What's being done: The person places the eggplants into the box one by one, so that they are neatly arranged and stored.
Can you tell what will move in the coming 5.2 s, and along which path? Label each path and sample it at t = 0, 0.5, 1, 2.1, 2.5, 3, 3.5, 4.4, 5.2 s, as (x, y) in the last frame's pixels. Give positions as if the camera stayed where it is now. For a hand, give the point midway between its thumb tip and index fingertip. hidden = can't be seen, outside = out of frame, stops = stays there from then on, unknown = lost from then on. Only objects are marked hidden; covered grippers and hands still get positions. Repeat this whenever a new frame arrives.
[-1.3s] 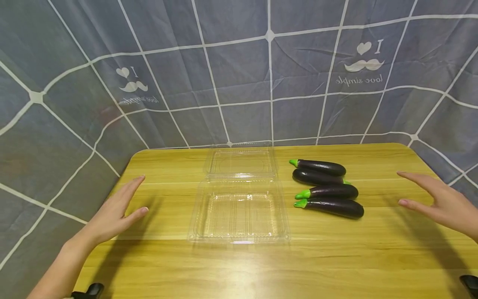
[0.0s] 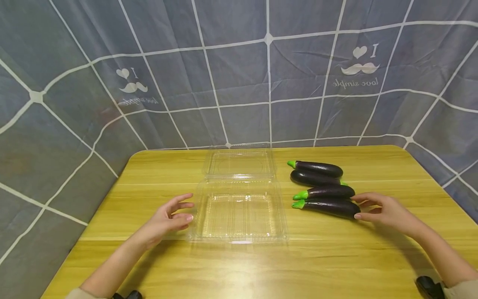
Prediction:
dark purple eggplant with green stem: (329, 207) (329, 207) (328, 208) (321, 197) (320, 195) (319, 191) (304, 186) (269, 182) (247, 184)
right hand: (353, 208) (348, 209) (347, 210) (340, 199) (338, 196) (338, 192) (324, 188) (287, 183) (264, 184)

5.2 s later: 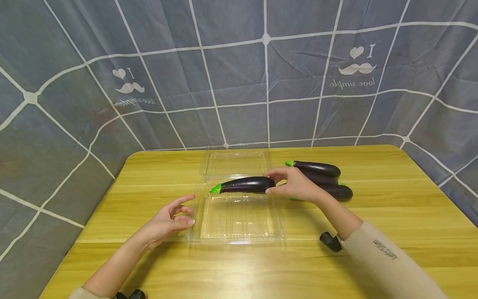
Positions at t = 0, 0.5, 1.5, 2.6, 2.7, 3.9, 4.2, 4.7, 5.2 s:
dark purple eggplant with green stem: (245, 184) (239, 188) (238, 193) (238, 197) stops
right hand: (262, 184) (254, 188) (250, 192) (249, 191) (249, 191) (291, 180) (307, 181) (329, 185) (339, 186)

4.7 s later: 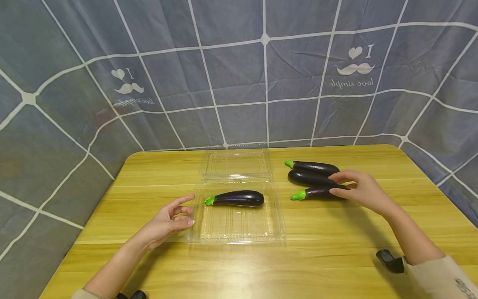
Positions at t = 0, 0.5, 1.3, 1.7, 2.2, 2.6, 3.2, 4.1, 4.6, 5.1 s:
dark purple eggplant with green stem: (323, 193) (323, 193) (324, 192) (324, 192) (323, 192) (324, 193) (322, 192) (319, 188) (318, 185) (316, 183)
right hand: (328, 185) (338, 186) (339, 189) (337, 190) (335, 191) (335, 192) (334, 192) (332, 188) (332, 186) (330, 185)

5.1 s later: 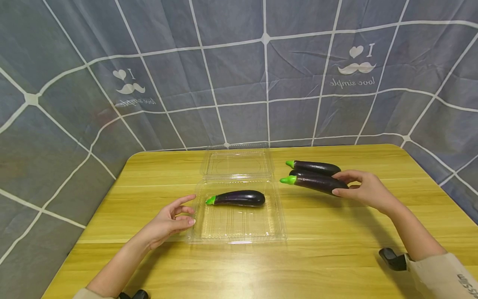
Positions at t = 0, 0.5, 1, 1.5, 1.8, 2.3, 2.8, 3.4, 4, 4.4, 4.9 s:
dark purple eggplant with green stem: (317, 183) (312, 183) (301, 186) (289, 190) (283, 193) (273, 197) (262, 198) (252, 199) (245, 201) (242, 203) (238, 208)
right hand: (331, 184) (327, 184) (315, 188) (303, 191) (296, 194) (286, 198) (275, 198) (263, 198) (255, 200) (250, 203) (247, 206)

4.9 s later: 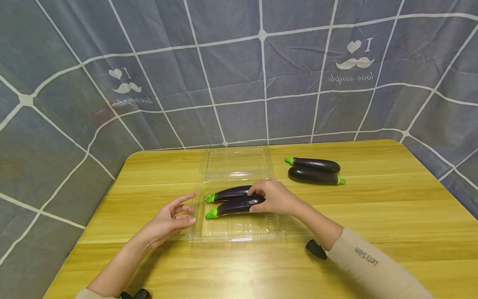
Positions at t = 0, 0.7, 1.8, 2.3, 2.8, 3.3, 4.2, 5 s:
right hand: (246, 204) (246, 208) (249, 198) (267, 188) (287, 184) (301, 183) (316, 176) (319, 176)

